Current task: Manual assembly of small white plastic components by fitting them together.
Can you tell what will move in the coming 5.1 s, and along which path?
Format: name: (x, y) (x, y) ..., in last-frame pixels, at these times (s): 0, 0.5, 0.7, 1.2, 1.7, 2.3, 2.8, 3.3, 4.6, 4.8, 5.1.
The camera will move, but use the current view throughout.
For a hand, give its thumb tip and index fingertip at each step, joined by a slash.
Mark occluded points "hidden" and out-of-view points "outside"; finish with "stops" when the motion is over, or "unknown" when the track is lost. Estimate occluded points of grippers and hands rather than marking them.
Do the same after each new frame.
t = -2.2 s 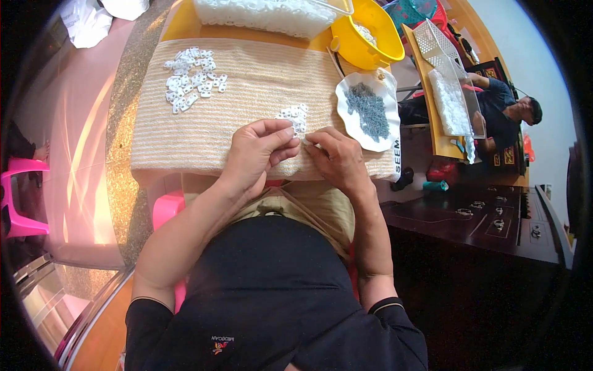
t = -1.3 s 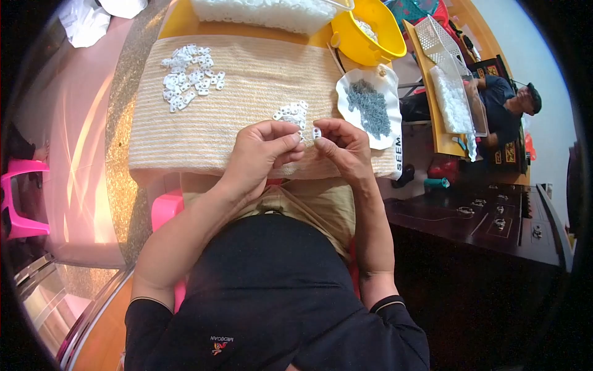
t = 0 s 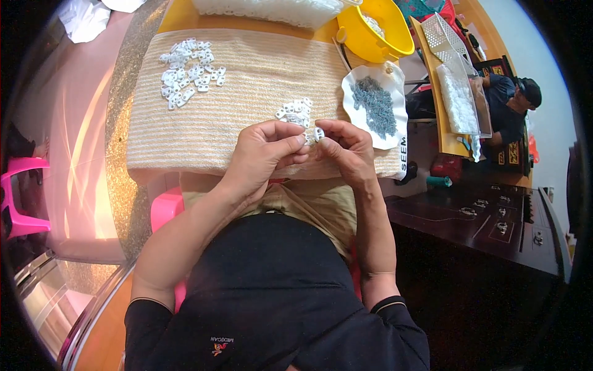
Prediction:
small white plastic housing piece: (306, 137) (307, 138) (308, 138) (308, 139) (307, 139) (308, 141) (309, 147) (310, 152) (316, 154) (316, 153) (318, 146)
small white plastic cover with dark slots: (320, 134) (317, 135) (316, 135) (315, 137) (313, 139) (313, 141) (313, 146) (314, 151) (319, 154) (318, 154) (321, 146)
right hand: (321, 142)/(317, 123) (320, 142)/(314, 125) (319, 142)/(314, 126) (317, 144)/(312, 128) (315, 146)/(309, 129) (314, 148)/(309, 131) (315, 155)/(311, 137) (317, 160)/(312, 142) (319, 166)/(314, 144) (318, 165)/(314, 144) (320, 156)/(319, 137)

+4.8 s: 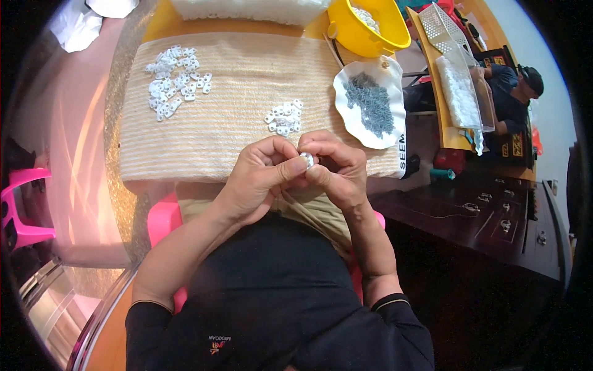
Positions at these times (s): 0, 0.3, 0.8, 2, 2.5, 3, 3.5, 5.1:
small white plastic piece with holes: hidden hidden hidden (216, 84) (253, 106) (302, 139) (307, 148) (311, 160)
left hand: (301, 160)/(298, 160) (300, 153)/(297, 156) (308, 158)/(309, 163) (320, 169)/(320, 173) (297, 143)/(300, 146) (298, 143)/(300, 143) (301, 151)/(304, 153) (309, 165)/(312, 155)
right hand: (308, 172)/(303, 150) (310, 163)/(309, 143) (394, 47)/(397, 37) (213, 90)/(215, 84) (255, 80)/(258, 86) (308, 133)/(305, 137) (310, 155)/(306, 144) (356, 107)/(358, 101)

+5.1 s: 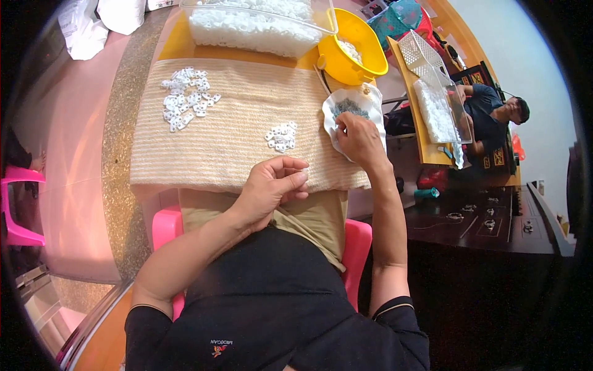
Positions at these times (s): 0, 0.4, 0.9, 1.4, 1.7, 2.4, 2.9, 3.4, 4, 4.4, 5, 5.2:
right hand: (341, 128)/(342, 123) (343, 130)/(344, 125) (344, 129)/(344, 126) (343, 131)/(342, 127) (344, 133)/(344, 127) (315, 176)/(317, 174) (312, 178)/(313, 172) (314, 165)/(315, 169) (315, 163)/(315, 167) (317, 162)/(316, 164) (313, 166)/(311, 168) (309, 165)/(306, 168)

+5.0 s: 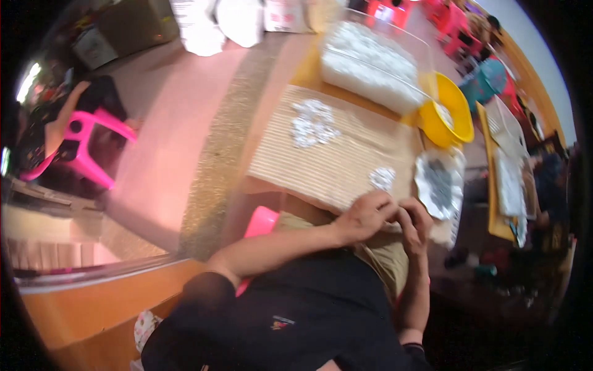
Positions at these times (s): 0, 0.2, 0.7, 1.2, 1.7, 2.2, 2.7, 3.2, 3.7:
left hand: (394, 211)/(388, 214) (391, 208)/(387, 212) (394, 209)/(389, 211) (393, 203)/(386, 207) (384, 192)/(381, 198) (387, 194)/(384, 200) (387, 199)/(385, 203) (387, 197)/(385, 201) (386, 199)/(388, 198)
right hand: (400, 211)/(399, 212) (398, 209)/(395, 210) (398, 212)/(394, 210) (397, 207)/(394, 207) (410, 170)/(411, 168) (409, 174)/(408, 169) (393, 201)/(392, 196) (401, 191)/(402, 188) (407, 177)/(408, 174)

